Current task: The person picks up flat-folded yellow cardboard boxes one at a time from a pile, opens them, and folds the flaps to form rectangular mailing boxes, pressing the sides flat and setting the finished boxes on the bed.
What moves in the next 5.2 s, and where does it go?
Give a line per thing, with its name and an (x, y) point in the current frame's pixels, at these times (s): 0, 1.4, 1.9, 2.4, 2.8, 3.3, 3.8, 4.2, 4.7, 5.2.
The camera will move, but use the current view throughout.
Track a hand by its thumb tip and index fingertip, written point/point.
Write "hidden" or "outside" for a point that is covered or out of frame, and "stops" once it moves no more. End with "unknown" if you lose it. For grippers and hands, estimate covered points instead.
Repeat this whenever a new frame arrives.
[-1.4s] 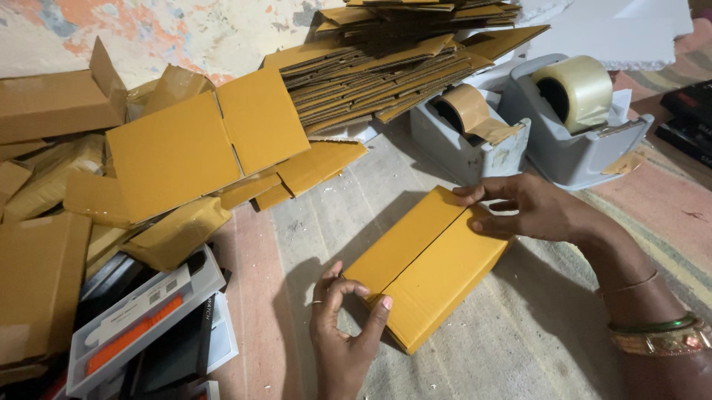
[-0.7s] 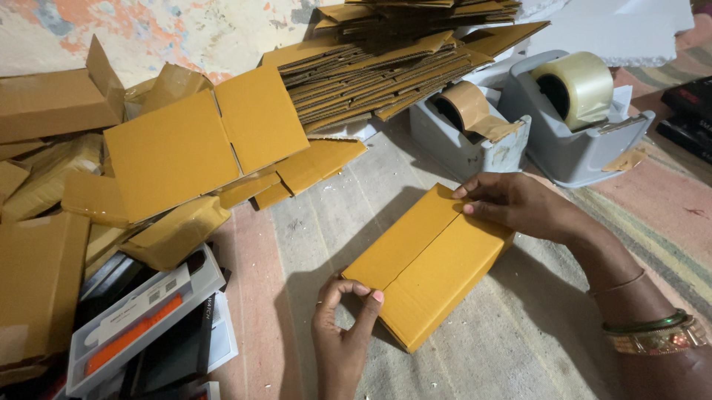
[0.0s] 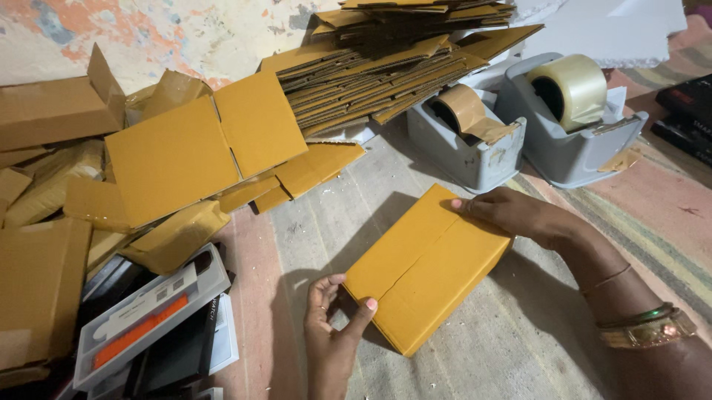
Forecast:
yellow cardboard box: (428, 268) (432, 234) (433, 234) (429, 233) (423, 225) (409, 240) (409, 245) (416, 234) (417, 234) (416, 243)
left hand: (375, 299)/(347, 278) (374, 256)/(363, 228) (372, 258)/(367, 235) (370, 254)/(366, 230) (375, 248)/(335, 207) (484, 268)/(426, 176) (482, 267)/(429, 182) (458, 274)/(386, 195) (460, 284)/(378, 203) (381, 249)/(329, 215)
right hand: (452, 204)/(461, 217) (483, 188)/(469, 150) (486, 190)/(475, 152) (482, 187)/(469, 150) (476, 182)/(465, 141) (462, 201)/(448, 153) (460, 206)/(444, 160) (461, 201)/(449, 165) stops

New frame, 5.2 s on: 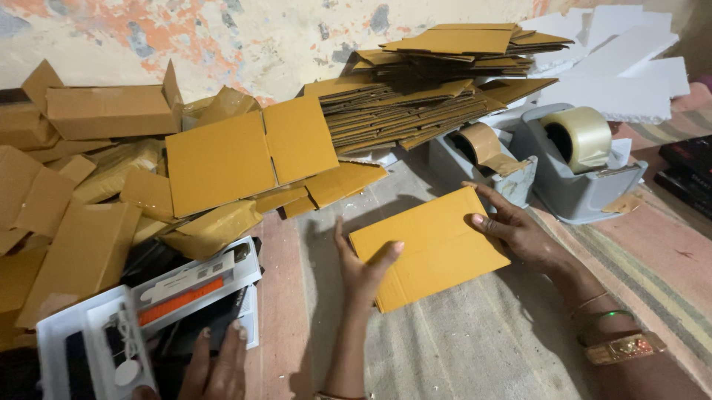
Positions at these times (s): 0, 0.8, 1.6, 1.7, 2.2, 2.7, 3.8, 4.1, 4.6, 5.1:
yellow cardboard box: (429, 248) (430, 241) (426, 247) (425, 246) (426, 245) (413, 255) (438, 235) stops
left hand: (400, 247)/(356, 218) (386, 254)/(379, 232) (390, 255)/(381, 231) (390, 258)/(381, 233) (399, 251)/(353, 219) (475, 296)/(439, 200) (413, 252)/(356, 201) (402, 255)/(393, 232) (396, 248)/(392, 235) (396, 251)/(390, 234)
right hand: (475, 216)/(466, 187) (380, 289)/(383, 224) (446, 213)/(458, 179) (457, 206)/(467, 177) (474, 195)/(461, 189) (464, 203)/(455, 187) (491, 185)/(475, 180) (483, 190)/(474, 177) (420, 238)/(413, 205) (436, 226)/(430, 190)

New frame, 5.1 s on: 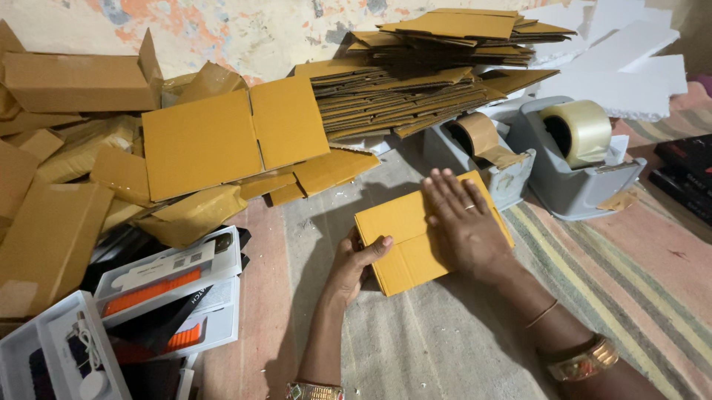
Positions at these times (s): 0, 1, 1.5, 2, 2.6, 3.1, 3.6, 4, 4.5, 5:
yellow cardboard box: (432, 232) (418, 236) (407, 240) (406, 242) (435, 220) (418, 236) (416, 231) (413, 230) (419, 236) (423, 235)
left hand: (389, 242)/(382, 225) (371, 249)/(360, 222) (469, 291)/(434, 187) (456, 287)/(422, 191) (410, 275)/(345, 186) (383, 255)/(374, 225) (377, 248)/(371, 226) (377, 246)/(371, 227) (373, 253)/(370, 229) (370, 250)/(370, 230)
right hand: (431, 217)/(426, 180) (459, 218)/(463, 165) (448, 226)/(452, 167) (447, 228)/(449, 169) (480, 202)/(486, 152) (449, 221)/(470, 163) (394, 274)/(378, 226) (430, 232)/(421, 190) (464, 210)/(470, 165) (465, 207)/(463, 171)

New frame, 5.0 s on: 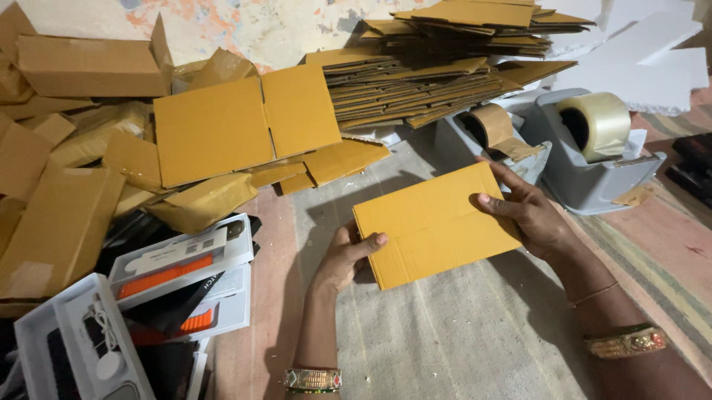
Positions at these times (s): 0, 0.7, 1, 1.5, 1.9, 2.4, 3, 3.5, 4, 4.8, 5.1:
yellow cardboard box: (436, 224) outside hidden hidden hidden hidden hidden hidden hidden hidden hidden
yellow cardboard box: (247, 124) (247, 124) (247, 124) (254, 120) (396, 165) (439, 179) (434, 201) (442, 223) (490, 247) (455, 257) (432, 273)
left hand: (383, 239)/(382, 219) (107, 258)/(166, 161) (293, 190)/(298, 169) (298, 112)/(308, 123) (467, 215)/(468, 217) (332, 212)/(292, 192) (289, 210)/(293, 198) (336, 216)/(325, 192) (401, 215)/(376, 191) (363, 227)/(365, 179) (367, 218)/(363, 189)
right hand: (480, 198)/(478, 161) (531, 167)/(488, 175) (487, 201)/(475, 194) (478, 210)/(469, 200) (508, 180)/(487, 158) (528, 189)/(520, 160) (560, 161)/(520, 152) (573, 163)/(522, 151) (556, 166)/(506, 162) (539, 181)/(509, 146) (522, 188)/(495, 150)

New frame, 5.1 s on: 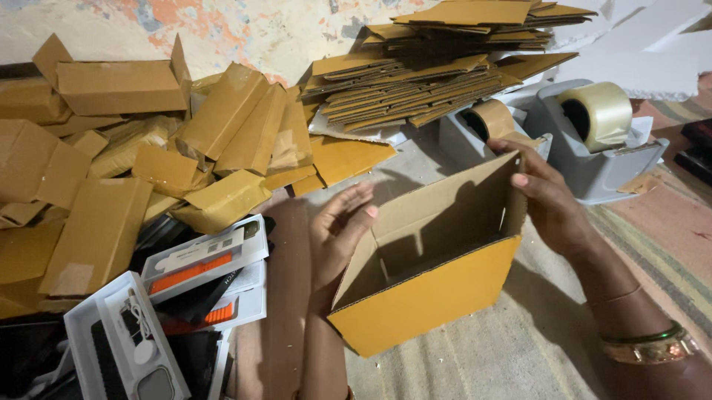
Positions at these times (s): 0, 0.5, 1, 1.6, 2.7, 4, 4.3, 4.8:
yellow cardboard box: (428, 256) (422, 256) (476, 243) (465, 248) (462, 253) stops
left hand: (371, 210)/(367, 184) (335, 358)/(385, 235) (430, 298)/(402, 196) (376, 226)/(368, 178) (403, 283)/(375, 188) (389, 264)/(391, 240) (387, 257)/(387, 247) (382, 245)/(385, 230)
right hand: (514, 176)/(491, 142) (537, 168)/(499, 136) (546, 168)/(517, 118) (489, 190)/(487, 148) (488, 210)/(479, 188) (523, 222)/(499, 214) (525, 225)/(512, 224) (521, 227)/(506, 221)

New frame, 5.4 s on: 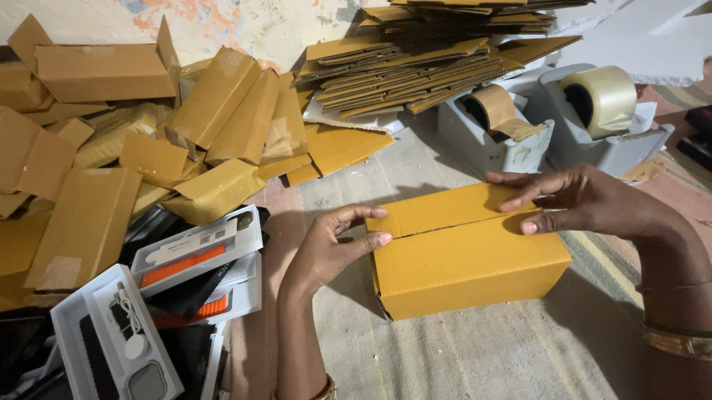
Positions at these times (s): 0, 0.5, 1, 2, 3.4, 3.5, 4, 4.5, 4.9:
yellow cardboard box: (466, 249) (467, 248) (468, 249) (476, 254) (449, 244) (449, 240) (459, 253) (456, 248) (434, 205)
left hand: (387, 240)/(385, 216) (397, 240)/(385, 203) (525, 261)/(474, 204) (486, 270)/(402, 196) (481, 305)/(421, 216) (473, 293)/(401, 214) (389, 234)/(371, 222) (379, 237)/(390, 239) (406, 273)/(380, 226)
right hand: (521, 228)/(503, 213) (521, 228)/(496, 210) (523, 226)/(499, 213) (484, 239)/(477, 195) (456, 255)/(443, 203) (458, 242)/(458, 192) (495, 210)/(482, 181) (505, 206)/(511, 168) (542, 173)/(521, 135)

